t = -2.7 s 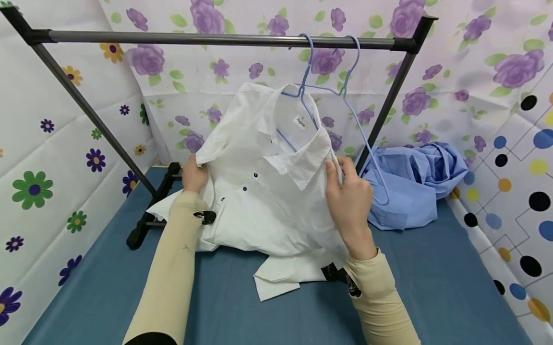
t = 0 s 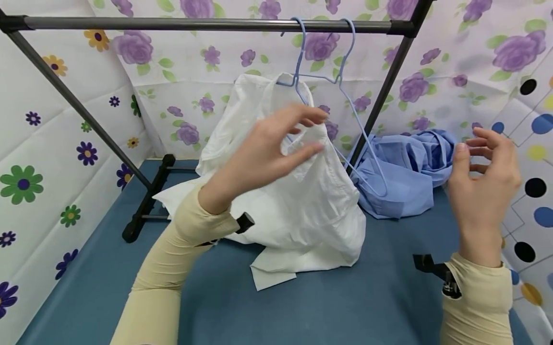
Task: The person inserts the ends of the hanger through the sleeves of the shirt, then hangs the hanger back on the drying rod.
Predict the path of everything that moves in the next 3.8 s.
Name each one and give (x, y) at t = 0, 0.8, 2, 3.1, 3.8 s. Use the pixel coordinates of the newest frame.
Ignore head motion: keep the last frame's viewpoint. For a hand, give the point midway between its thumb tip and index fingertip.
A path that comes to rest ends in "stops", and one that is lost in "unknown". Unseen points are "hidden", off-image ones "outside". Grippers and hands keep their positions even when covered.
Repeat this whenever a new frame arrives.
light blue shirt: (403, 171) (403, 171) (403, 171) (392, 179) (397, 193)
left hand: (319, 134) (462, 216) (383, 184) (378, 193) (388, 204)
right hand: (461, 137) (473, 134) (430, 146) (404, 178) (411, 204)

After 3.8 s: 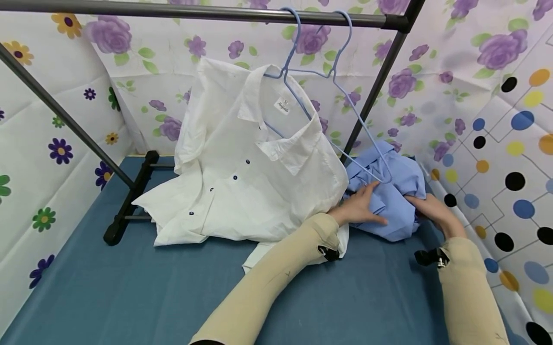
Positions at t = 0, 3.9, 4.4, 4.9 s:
light blue shirt: (387, 190) (302, 213) (300, 218) (300, 222)
left hand: (378, 200) (266, 251) (265, 256) (264, 265)

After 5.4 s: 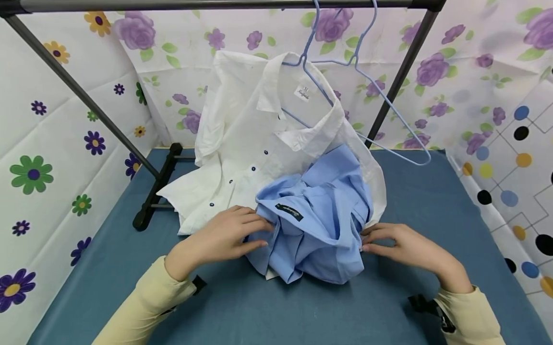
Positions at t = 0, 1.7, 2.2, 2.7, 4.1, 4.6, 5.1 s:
light blue shirt: (316, 220) (318, 255) (314, 252) (300, 229) (298, 250) stops
left hand: (266, 237) (280, 237) (283, 228) (266, 191) (289, 203) (266, 195) (257, 246)

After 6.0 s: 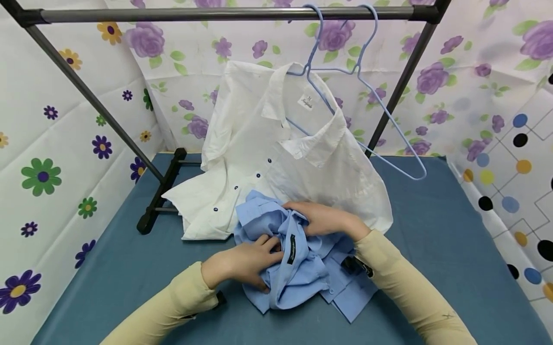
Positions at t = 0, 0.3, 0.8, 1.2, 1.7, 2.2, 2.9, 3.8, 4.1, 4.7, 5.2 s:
light blue shirt: (298, 257) (297, 257) (301, 251) (305, 239) (302, 223) (298, 200) (306, 132) (312, 188) (308, 209) (293, 240) (293, 240)
left hand: (276, 271) (274, 264) (271, 252) (264, 230) (248, 204) (230, 165) (212, 80) (241, 176) (251, 210) (260, 246) (259, 252)
right hand: (285, 219) (285, 220) (296, 218) (313, 204) (327, 192) (334, 178) (375, 112) (358, 168) (346, 202) (328, 240) (338, 239)

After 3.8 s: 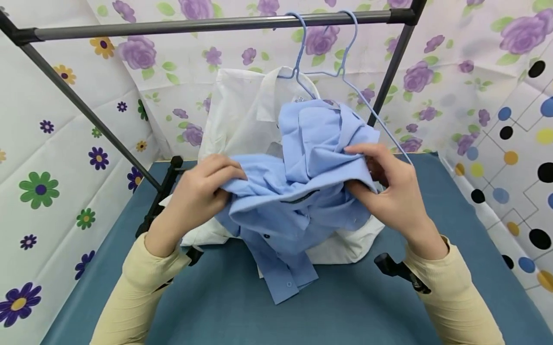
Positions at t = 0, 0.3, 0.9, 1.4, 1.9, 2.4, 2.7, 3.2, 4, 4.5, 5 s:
light blue shirt: (301, 187) (301, 209) (288, 240) (288, 241) (285, 247) (288, 243) (290, 242) (295, 238) (302, 230) (306, 216) (303, 215)
left hand: (233, 179) (245, 213) (257, 248) (255, 253) (268, 275) (255, 253) (251, 231) (244, 200) (252, 181) (235, 156) (222, 152)
right hand: (344, 166) (336, 200) (323, 239) (332, 237) (324, 240) (335, 236) (344, 228) (349, 210) (381, 184) (401, 155) (381, 152)

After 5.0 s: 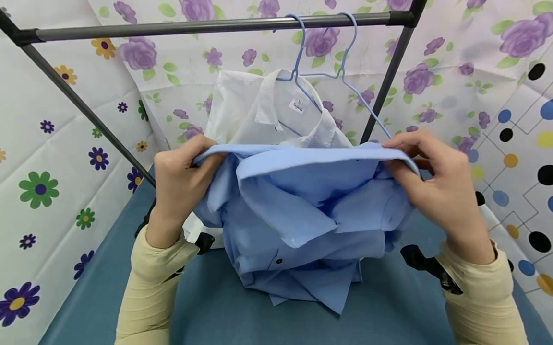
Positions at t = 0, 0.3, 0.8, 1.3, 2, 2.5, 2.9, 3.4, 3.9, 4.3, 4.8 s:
light blue shirt: (302, 216) (299, 229) (295, 248) (294, 250) (294, 256) (294, 257) (296, 246) (299, 237) stops
left hand: (222, 153) (231, 173) (239, 200) (246, 202) (270, 225) (262, 222) (253, 196) (249, 190) (242, 179) (241, 178) (250, 177)
right hand: (381, 153) (357, 177) (332, 204) (328, 214) (320, 217) (324, 222) (331, 200) (337, 180) stops

